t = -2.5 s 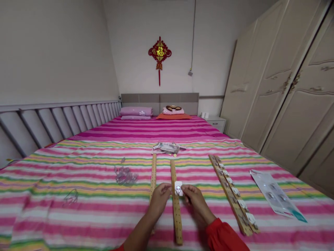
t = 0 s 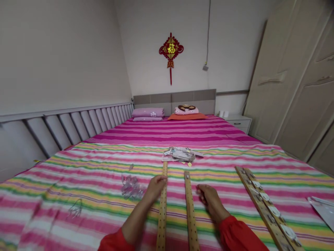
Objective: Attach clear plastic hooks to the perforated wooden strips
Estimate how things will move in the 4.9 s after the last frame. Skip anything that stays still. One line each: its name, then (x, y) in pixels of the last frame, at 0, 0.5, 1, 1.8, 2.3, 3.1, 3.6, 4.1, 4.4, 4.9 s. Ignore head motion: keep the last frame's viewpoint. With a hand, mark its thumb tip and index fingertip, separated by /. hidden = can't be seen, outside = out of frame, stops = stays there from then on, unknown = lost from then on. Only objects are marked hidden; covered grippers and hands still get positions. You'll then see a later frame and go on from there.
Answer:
clear plastic adhesive hook: hidden hidden hidden (136, 194) (172, 218) (189, 188) stops
left hand: (166, 179)/(167, 179) (144, 188)/(142, 185) (140, 189)/(141, 191) (138, 191)/(138, 193) (171, 209)/(166, 210) (188, 185)/(185, 188) (187, 184)/(184, 187) (187, 184)/(184, 188) (187, 180)/(186, 182) (178, 202)/(176, 203)
right hand: (197, 183)/(200, 189) (188, 200)/(192, 213) (177, 214)/(178, 220) (168, 220)/(172, 231) (175, 216)/(176, 219) (192, 186)/(193, 189) (191, 185)/(192, 188) (190, 184)/(191, 188) (190, 184)/(192, 188) (199, 197)/(201, 205)

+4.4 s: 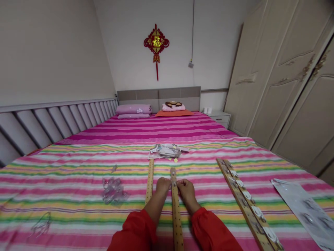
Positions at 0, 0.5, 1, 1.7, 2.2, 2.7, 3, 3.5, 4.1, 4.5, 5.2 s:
clear plastic adhesive hook: hidden hidden hidden (111, 193) (127, 209) outside outside (176, 219) (175, 199) stops
left hand: (173, 176)/(172, 179) (163, 200)/(161, 202) (113, 206)/(113, 204) (113, 193)/(114, 191) (127, 211)/(125, 209) (167, 247)/(164, 248) (171, 236)/(168, 221) (177, 214)/(174, 211) (174, 197)/(174, 194) stops
right hand: (176, 181)/(177, 184) (183, 192)/(185, 200) (183, 227)/(184, 233) (183, 235)/(184, 245) (173, 238)/(172, 242) (174, 249)/(168, 243) (178, 246)/(177, 246) (179, 217)/(181, 212) (177, 196)/(177, 195) stops

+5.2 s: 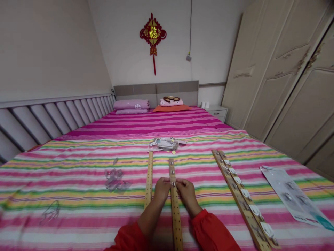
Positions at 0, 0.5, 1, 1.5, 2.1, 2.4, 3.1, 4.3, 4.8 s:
clear plastic adhesive hook: hidden hidden hidden hidden (135, 193) (155, 209) (164, 219) (174, 201) (175, 200)
left hand: (171, 183)/(171, 181) (172, 184)/(172, 183) (130, 191)/(132, 187) (127, 184)/(128, 186) (133, 188)/(131, 194) (150, 202)/(148, 208) (164, 208)/(161, 214) (172, 196)/(171, 196) (172, 196)/(171, 196)
right hand: (176, 182)/(174, 182) (175, 182)/(176, 182) (182, 193)/(182, 193) (181, 193)/(181, 194) (180, 196)/(179, 196) (161, 217)/(159, 216) (172, 222)/(166, 223) (178, 194)/(179, 197) (178, 194)/(179, 196)

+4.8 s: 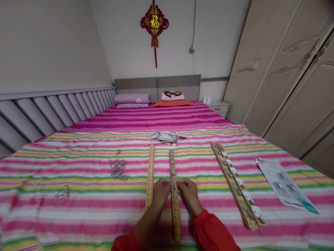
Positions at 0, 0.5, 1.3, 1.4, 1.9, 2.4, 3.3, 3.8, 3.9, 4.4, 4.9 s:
clear plastic adhesive hook: hidden hidden hidden hidden hidden (123, 176) (148, 199) (150, 197) (152, 197) (152, 200) (150, 202)
left hand: (171, 183)/(170, 183) (171, 184)/(169, 183) (122, 186)/(126, 180) (121, 186)/(125, 181) (122, 182)/(124, 183) (124, 178)/(127, 179) (148, 190)/(144, 195) (152, 195)/(152, 192) (150, 196)/(149, 190) (152, 203)/(150, 195) (153, 206)/(150, 193)
right hand: (177, 181)/(178, 183) (177, 182)/(178, 184) (178, 185)/(178, 187) (179, 184)/(178, 187) (178, 184)/(178, 187) (179, 184)/(178, 187) (159, 199)/(161, 199) (157, 194)/(154, 199) (158, 192)/(156, 199) (155, 194)/(155, 196) (152, 198)/(154, 201)

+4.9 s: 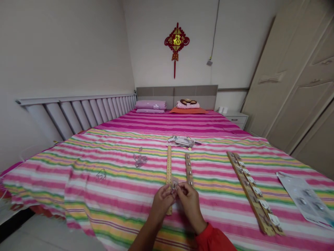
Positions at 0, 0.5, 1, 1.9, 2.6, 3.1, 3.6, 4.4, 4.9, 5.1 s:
clear plastic adhesive hook: (175, 187) (186, 183) (194, 194) (194, 194) (193, 195) stops
clear plastic adhesive hook: hidden hidden hidden hidden hidden hidden hidden (162, 191) (182, 203) (188, 211)
left hand: (175, 192)/(170, 185) (152, 181)/(152, 174) (187, 192)/(186, 194) (193, 191)/(189, 194) (188, 192)/(187, 192) (189, 191)/(187, 192) (148, 174)/(146, 174) (160, 189)/(161, 188) (183, 198)/(180, 200) (189, 205)/(186, 208)
right hand: (175, 184)/(176, 188) (186, 183)/(186, 186) (196, 195)/(196, 203) (197, 191)/(197, 199) (195, 191)/(193, 197) (196, 189)/(197, 199) (204, 192)/(204, 200) (191, 204)/(191, 208) (190, 213)/(188, 222) (194, 214)/(190, 225)

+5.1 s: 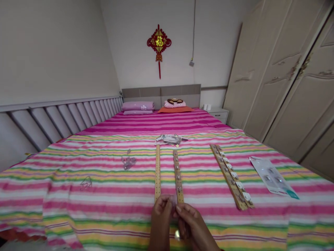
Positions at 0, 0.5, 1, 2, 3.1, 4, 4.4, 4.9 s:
clear plastic adhesive hook: (174, 202) (173, 203) (175, 207) (177, 210) (186, 219) (182, 205) stops
left hand: (174, 197)/(173, 200) (174, 200)/(172, 201) (175, 201)/(175, 205) (175, 208)/(175, 209) (183, 213)/(181, 217) (181, 199)/(177, 200) stops
right hand: (178, 204)/(176, 215) (188, 202)/(185, 208) (179, 216)/(180, 198) (182, 216)/(185, 218) (185, 208)/(188, 210) (183, 194)/(185, 196) (182, 195)/(185, 196) (185, 195)/(186, 200)

